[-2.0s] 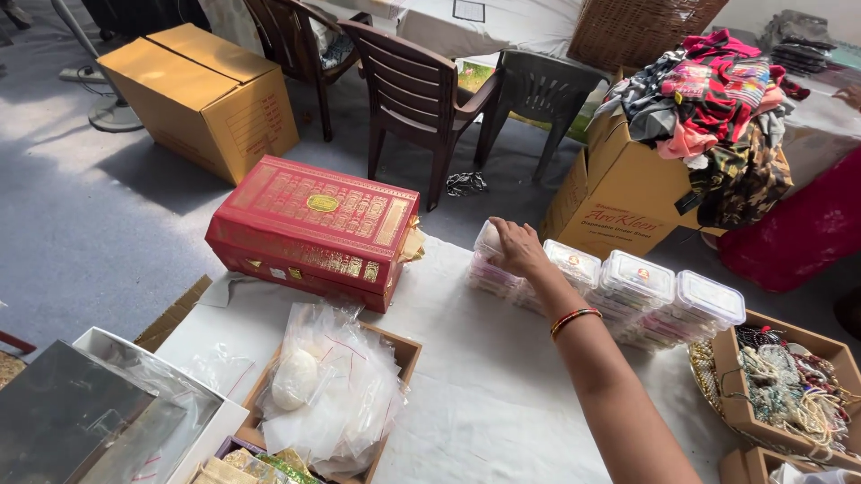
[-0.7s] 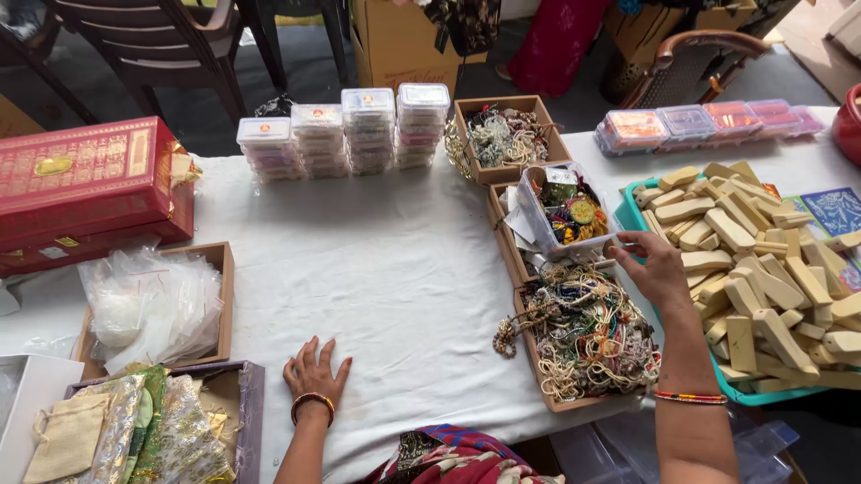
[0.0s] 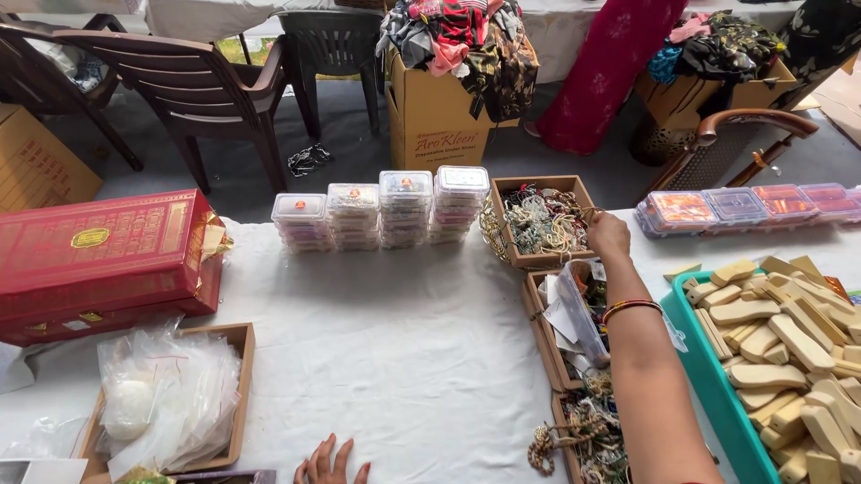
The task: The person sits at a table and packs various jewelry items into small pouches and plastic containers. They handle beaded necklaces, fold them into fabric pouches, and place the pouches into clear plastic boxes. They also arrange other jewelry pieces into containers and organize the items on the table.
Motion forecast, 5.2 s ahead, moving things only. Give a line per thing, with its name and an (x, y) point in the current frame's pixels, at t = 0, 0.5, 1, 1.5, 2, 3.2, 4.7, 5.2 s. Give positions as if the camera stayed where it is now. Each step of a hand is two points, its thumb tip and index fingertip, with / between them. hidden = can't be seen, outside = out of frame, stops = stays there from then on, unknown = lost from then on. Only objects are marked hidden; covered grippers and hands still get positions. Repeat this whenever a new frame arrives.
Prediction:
cream beaded necklace: hidden (562, 221) (609, 135) (415, 400) (409, 431) (387, 455) outside outside
thin red string necklace: hidden hidden (594, 154) (451, 342) (451, 342) (441, 341) (415, 382) (405, 418)
right hand: (594, 227)/(592, 220) (557, 220)/(567, 226) (619, 118)/(626, 122) (476, 344)/(478, 321) (420, 450)/(410, 435) (441, 372)/(442, 368) (364, 439)/(370, 411) (465, 398)/(461, 395)

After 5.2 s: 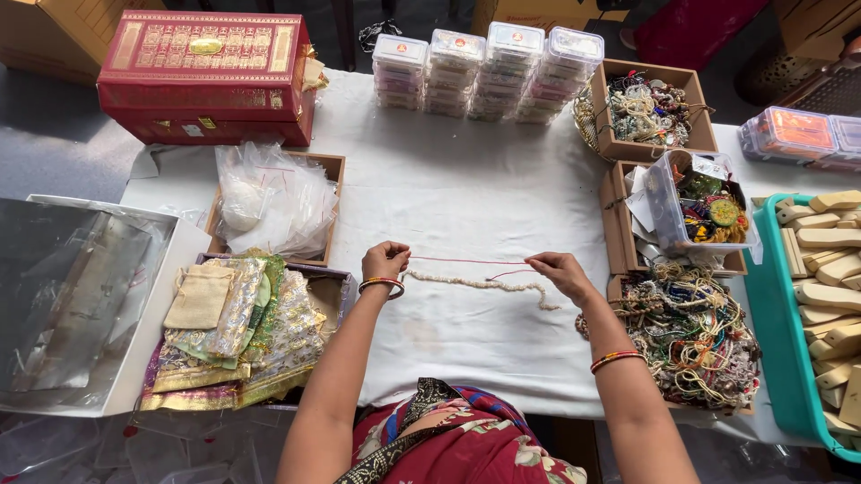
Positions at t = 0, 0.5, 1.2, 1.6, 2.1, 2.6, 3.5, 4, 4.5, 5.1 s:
cream beaded necklace: (482, 284) (487, 270) (470, 227) (463, 197) (496, 209) (455, 242) (454, 233) (433, 233) (453, 241) (447, 230)
thin red string necklace: (474, 262) (478, 272) (473, 256) (467, 241) (508, 247) (463, 261) (457, 248) (435, 249) (450, 253) (443, 245)
left hand: (408, 251)/(408, 250) (412, 276)/(409, 270) (408, 253)/(409, 255) (412, 252)/(411, 251) (426, 276)/(428, 282) (443, 256)/(443, 261) (449, 240)/(455, 251) (434, 240)/(434, 244) (446, 234)/(449, 255) (454, 241)/(443, 252)
right hand: (528, 259)/(522, 259) (533, 288)/(529, 272) (535, 261)/(527, 259) (498, 245)/(496, 231) (439, 257)/(438, 255) (446, 262)/(454, 263) (458, 232)/(461, 236) (443, 264)/(441, 258) (455, 241)/(454, 240) (441, 269)/(441, 266)

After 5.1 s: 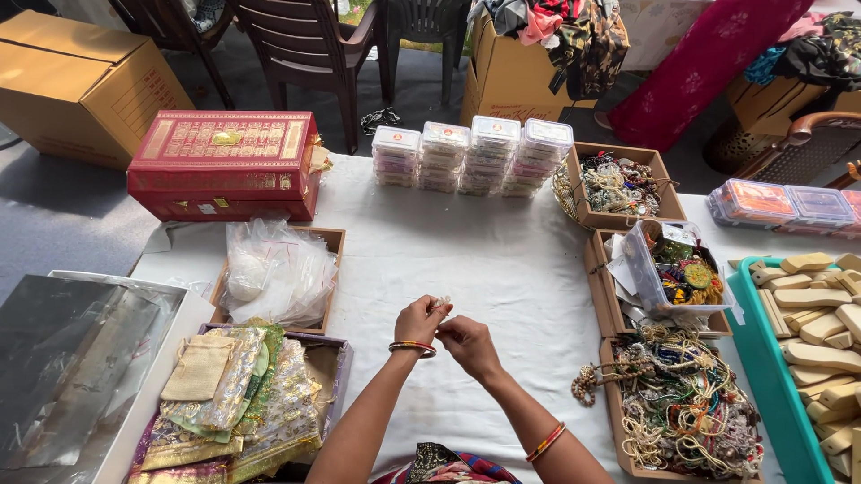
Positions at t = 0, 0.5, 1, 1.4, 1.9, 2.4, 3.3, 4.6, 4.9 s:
cream beaded necklace: (441, 304) (450, 315) (446, 305) (454, 319) (446, 320) (453, 324) (487, 352) (469, 349) (461, 354)
thin red string necklace: (441, 308) (450, 316) (448, 308) (455, 321) (448, 323) (454, 327) (487, 354) (469, 351) (461, 356)
small clear plastic bag: hidden hidden hidden hidden hidden hidden (261, 266) (427, 295) (428, 329)
left hand: (452, 303)/(442, 314) (458, 322)/(458, 315) (445, 300)/(441, 297) (450, 316)/(455, 320) (441, 318)/(434, 313) (450, 317)/(446, 311) (264, 273)/(262, 262) (427, 316)/(429, 309) (450, 334)/(450, 336)
right hand: (440, 331)/(441, 328) (459, 310)/(460, 305) (455, 314)/(448, 307) (462, 311)/(456, 304) (457, 307)/(445, 311) (462, 311)/(450, 312) (498, 335)/(488, 339) (475, 327)/(464, 338) (460, 335)/(457, 337)

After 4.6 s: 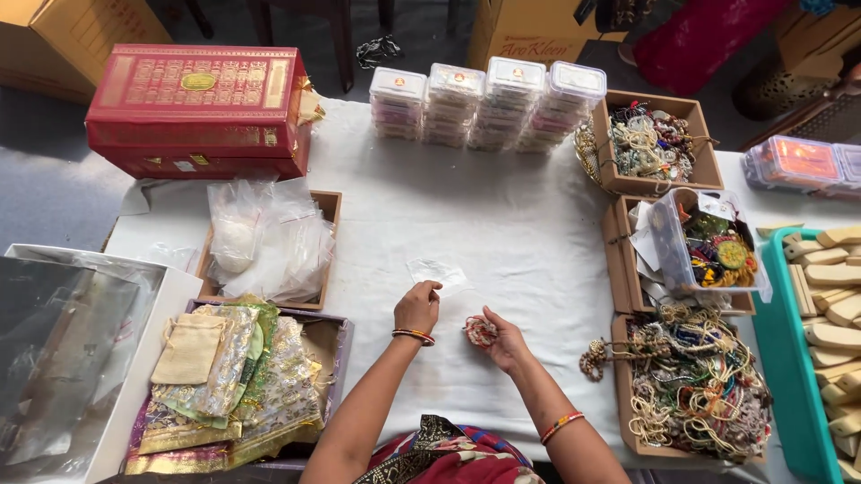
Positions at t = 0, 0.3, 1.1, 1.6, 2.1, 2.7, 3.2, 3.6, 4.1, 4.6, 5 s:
cream beaded necklace: (479, 329) (471, 335) (465, 324) (471, 307) (478, 290) (469, 305) hidden hidden hidden hidden hidden
thin red string necklace: (479, 331) (471, 337) (465, 326) (472, 308) (479, 290) (470, 303) hidden hidden hidden hidden hidden
small clear plastic bag: (437, 276) (437, 310) (445, 299) (466, 301) (472, 304) (469, 306) (459, 308) stops
left hand: (436, 298)/(439, 290) (461, 317)/(460, 318) (452, 326)/(463, 302) (451, 295)/(465, 289) (432, 341)/(441, 325) (457, 293)/(454, 282) (350, 218)/(321, 199) (323, 228)/(297, 214) (222, 238)/(204, 223) (294, 209)/(286, 211) (303, 231)/(291, 221)
right hand: (486, 308)/(475, 319) (471, 317)/(468, 319) (500, 303)/(465, 311) (469, 311)/(470, 285) (496, 344)/(493, 320) (481, 303)/(488, 304) (458, 330)/(465, 298) stops

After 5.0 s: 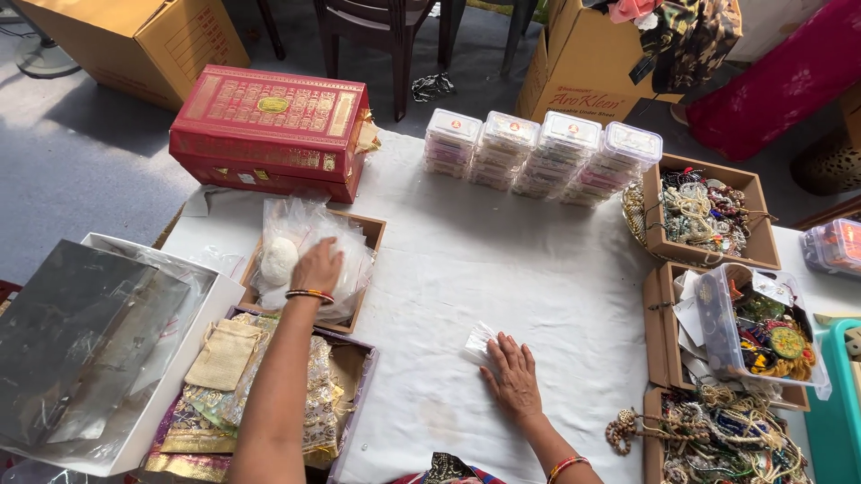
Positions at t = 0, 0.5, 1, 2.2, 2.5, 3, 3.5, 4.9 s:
small clear plastic bag: (482, 344) (482, 344) (482, 344) (482, 344) (482, 344) (484, 345) (486, 345) (475, 362)
gold patterned sheer pouch: (246, 376) (246, 376) (246, 376) (262, 353) (339, 340) (473, 363) (428, 257) (449, 307)
left hand: (340, 250)/(330, 238) (363, 257)/(345, 242) (350, 280)/(345, 262) (250, 385)/(240, 386) (340, 366)/(335, 368) (459, 328)/(459, 319) (425, 292)/(431, 273) (462, 336)/(467, 335)
right hand: (481, 367)/(489, 339) (481, 366)/(489, 337) (481, 368)/(489, 341) (496, 386)/(507, 356) (495, 381)/(508, 352) (498, 362)/(502, 343) (496, 342)/(504, 330) (480, 374)/(488, 370)

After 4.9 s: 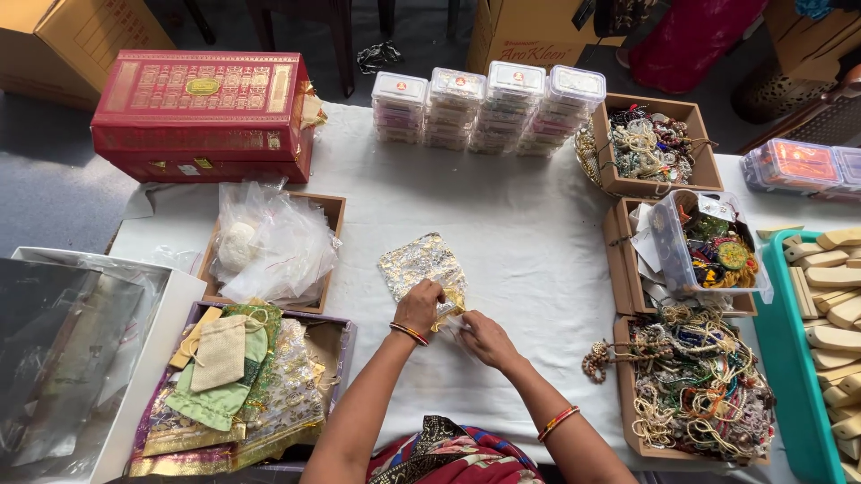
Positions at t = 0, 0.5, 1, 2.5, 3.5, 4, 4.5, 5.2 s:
small clear plastic bag: (453, 323) (463, 341) hidden hidden hidden hidden hidden hidden
gold patterned sheer pouch: (422, 273) (433, 282) (433, 281) (434, 286) (446, 286) (462, 301) (459, 317) (469, 320)
left hand: (438, 298)/(442, 296) (453, 329)/(466, 309) (447, 336)/(458, 316) (433, 328)/(444, 297) (431, 309)/(382, 282) (429, 304)/(419, 292) (411, 319)/(421, 317) (441, 327)/(451, 306)
right hand: (459, 331)/(467, 326) (460, 327)/(457, 324) (465, 345)/(459, 324) (426, 301)/(429, 272) (474, 280)/(470, 272) (507, 285)/(504, 279) (506, 327)/(503, 325) (495, 314)/(501, 302)

